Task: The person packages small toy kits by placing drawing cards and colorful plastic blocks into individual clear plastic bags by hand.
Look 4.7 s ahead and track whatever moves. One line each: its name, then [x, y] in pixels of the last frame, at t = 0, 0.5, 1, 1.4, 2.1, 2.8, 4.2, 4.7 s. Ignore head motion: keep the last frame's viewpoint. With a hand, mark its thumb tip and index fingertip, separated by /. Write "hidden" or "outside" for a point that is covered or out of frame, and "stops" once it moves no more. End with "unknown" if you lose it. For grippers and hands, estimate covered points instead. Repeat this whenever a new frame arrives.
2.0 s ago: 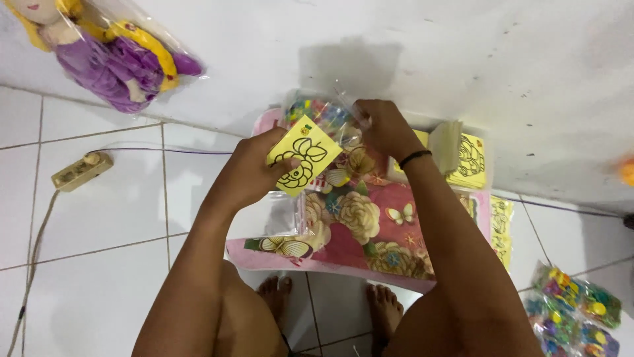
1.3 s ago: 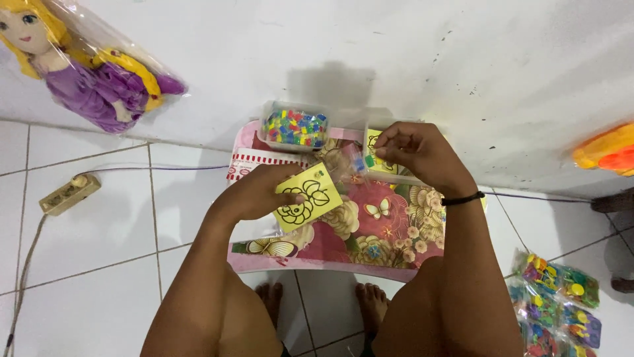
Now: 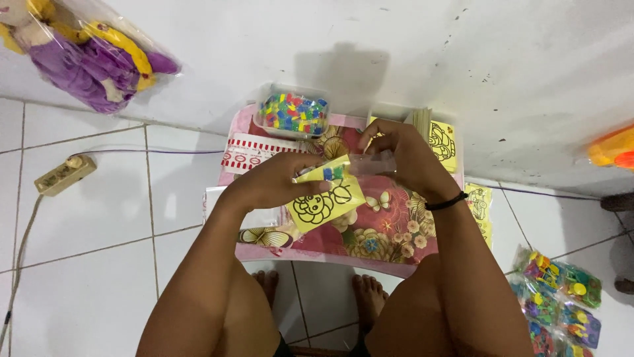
yellow card with flower drawing: [325, 194] [324, 203] [331, 184] [328, 184] [326, 190] [315, 183] [286, 159] [290, 162]
clear plastic bag: [340, 187] [340, 198] [347, 182] [344, 181] [341, 185] [328, 176] [297, 148] [304, 151]
bunch of small colorful blocks: [333, 174] [331, 188] [324, 169] [318, 171] [315, 182] [304, 177] [275, 153] [280, 154]
left hand: [322, 185]/[331, 168] [323, 198]/[331, 175] [315, 176]/[325, 149] [316, 179]/[323, 152] [306, 176]/[316, 167] [303, 181]/[306, 174] [268, 160]/[276, 153] [274, 162]/[279, 156]
right hand: [357, 171]/[364, 146] [354, 188]/[350, 179] [351, 171]/[353, 166] [341, 167]/[343, 164] [333, 174]/[331, 163] [349, 160]/[346, 150] [345, 158]/[352, 161] [387, 111]/[389, 113]

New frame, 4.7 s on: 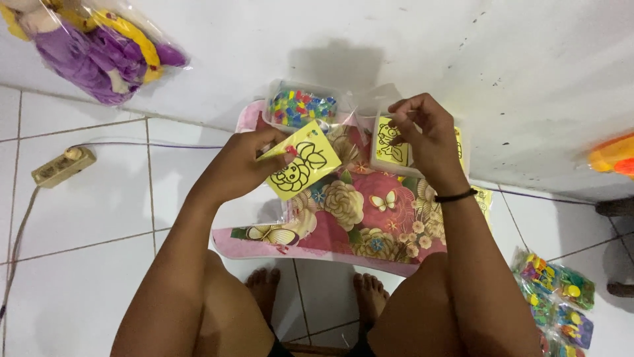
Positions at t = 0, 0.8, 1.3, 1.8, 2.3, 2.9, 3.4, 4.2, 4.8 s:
yellow card with flower drawing: [299, 160] [311, 178] [319, 177] [320, 172] [323, 172] [327, 173] [326, 177] [326, 178] [320, 167]
clear plastic bag: [313, 150] [325, 170] [332, 169] [332, 165] [334, 167] [339, 168] [338, 172] [339, 173] [334, 162]
bunch of small colorful blocks: [289, 152] [300, 167] [309, 165] [299, 167] [304, 165] [307, 168] [307, 172] [308, 173] [302, 165]
left hand: [283, 160]/[288, 154] [299, 172]/[305, 166] [308, 172]/[313, 163] [306, 182]/[315, 151] [310, 180]/[318, 151] [314, 189]/[322, 151] [315, 191]/[322, 150] [315, 193]/[322, 152] [313, 184]/[315, 152]
right hand: [396, 112]/[398, 114] [366, 156]/[368, 153] [358, 162]/[360, 158] [354, 162]/[359, 158] [355, 167]/[355, 158] [357, 173]/[362, 169] [357, 176]/[359, 171] [352, 179]/[361, 174] [365, 147]/[366, 145]

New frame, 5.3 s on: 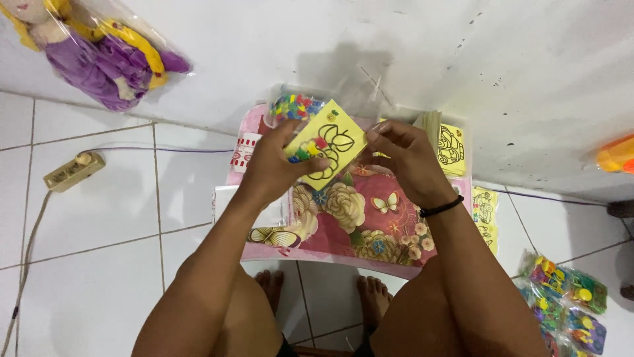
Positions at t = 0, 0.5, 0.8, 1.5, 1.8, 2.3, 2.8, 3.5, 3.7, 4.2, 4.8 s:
yellow card with flower drawing: [326, 144] [345, 160] [345, 154] [350, 152] [349, 151] [346, 156] [348, 163] [348, 164] [346, 164] stops
clear plastic bag: [339, 130] [350, 145] [346, 135] [351, 135] [350, 136] [349, 140] [349, 147] [349, 147] [347, 150] [346, 159] [342, 160]
bunch of small colorful blocks: [309, 150] [333, 172] [332, 171] [344, 165] [339, 166] [334, 171] [336, 179] [336, 179] [332, 180] [335, 173] [329, 171]
left hand: [324, 162]/[310, 129] [341, 170]/[327, 129] [336, 159]/[320, 127] [341, 163]/[331, 129] [340, 162]/[329, 128] [331, 137]/[321, 122] [316, 133]/[322, 134] [317, 134]/[323, 125] [316, 130]/[308, 109] [328, 145]/[328, 129] [319, 141]/[322, 131]
right hand: [370, 135]/[369, 139] [378, 136]/[375, 134] [357, 153]/[360, 135] [368, 158]/[369, 108] [363, 155]/[370, 107] [357, 160]/[366, 109] [370, 136]/[362, 147] [379, 133]/[375, 121] [379, 139]/[400, 96] [367, 147]/[363, 127] [363, 150]/[364, 130]

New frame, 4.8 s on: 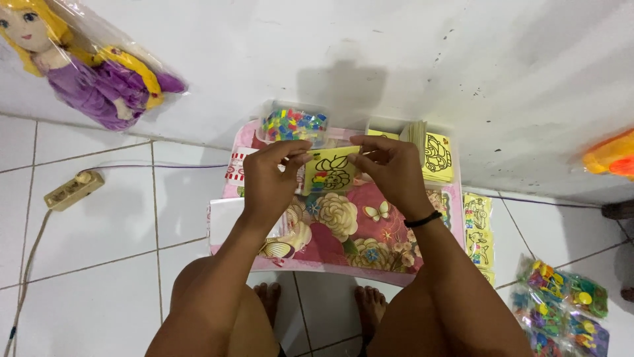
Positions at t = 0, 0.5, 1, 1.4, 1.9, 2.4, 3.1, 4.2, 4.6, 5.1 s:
yellow card with flower drawing: [331, 171] [331, 170] [321, 176] [327, 171] [334, 163] [338, 161] [488, 175] [478, 278] [480, 273] [476, 271]
clear plastic bag: [331, 170] [331, 169] [321, 176] [327, 171] [334, 163] [338, 161] [488, 175] [478, 278] [480, 273] [476, 271]
bunch of small colorful blocks: [319, 180] [321, 179] [310, 190] [319, 187] [323, 176] [328, 176] [478, 191] [474, 289] [485, 289] [506, 290]
left hand: [308, 152]/[310, 143] [306, 159]/[306, 154] [301, 150]/[300, 148] [307, 155]/[302, 140] [309, 161]/[302, 139] [312, 156]/[306, 141] [393, 200]/[395, 200] [517, 282]/[517, 286] [518, 275]/[516, 281] [518, 274]/[519, 279]
right hand: [352, 160]/[351, 141] [353, 159]/[353, 157] [354, 156]/[352, 161] [357, 158]/[353, 158] [364, 147]/[361, 152] [362, 155]/[364, 150] [461, 161]/[464, 163] [475, 280]/[475, 282] [460, 275]/[462, 272] [458, 277]/[461, 272]

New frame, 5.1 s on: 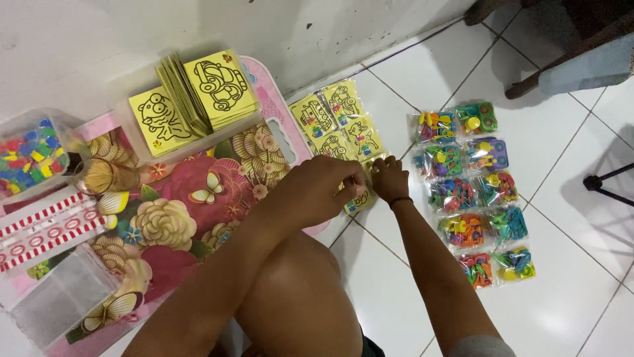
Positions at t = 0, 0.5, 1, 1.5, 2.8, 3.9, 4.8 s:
yellow card with flower drawing: [372, 170] [371, 196] hidden hidden hidden hidden hidden
clear plastic bag: [372, 170] [371, 196] hidden hidden hidden hidden hidden
clear plastic bag: hidden hidden hidden hidden hidden outside [42, 208]
left hand: [352, 188]/[362, 189] [308, 189]/[313, 191] [98, 235]/[111, 218] [51, 254]/[62, 243] [46, 265]/[56, 258] outside/[3, 223] [49, 218]/[60, 203]
right hand: [375, 174]/[377, 167] [354, 155]/[355, 153] [160, 177]/[186, 171] [117, 237]/[137, 225] [154, 235]/[147, 225] outside [25, 211]/[35, 192]

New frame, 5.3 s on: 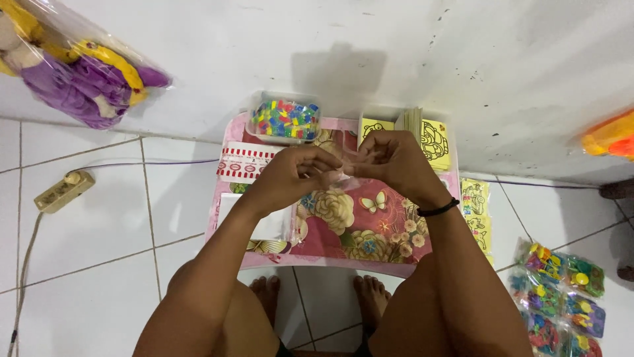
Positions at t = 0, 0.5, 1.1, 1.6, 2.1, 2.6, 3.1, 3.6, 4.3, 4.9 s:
clear plastic bag: [342, 174] [334, 163] [335, 154] [341, 165] [334, 197] [327, 183] [322, 173] [319, 173] stops
yellow card with fish drawing: [375, 129] [375, 129] [375, 129] [375, 129] [375, 129] [375, 129] [376, 138] [378, 134] [377, 111] [375, 116]
left hand: [335, 176]/[341, 165] [328, 185]/[326, 174] [318, 186]/[308, 191] [328, 180]/[329, 161] [332, 173]/[333, 174] [327, 170]/[318, 169] [319, 169]/[317, 170] [312, 172]/[312, 172] stops
right hand: [352, 170]/[359, 162] [355, 151]/[355, 149] [361, 143]/[367, 120] [363, 145]/[361, 132] [361, 143]/[364, 137] [358, 142]/[356, 157] [379, 149]/[379, 142] [376, 159]/[379, 146] [408, 133]/[386, 107] [403, 133]/[398, 116]

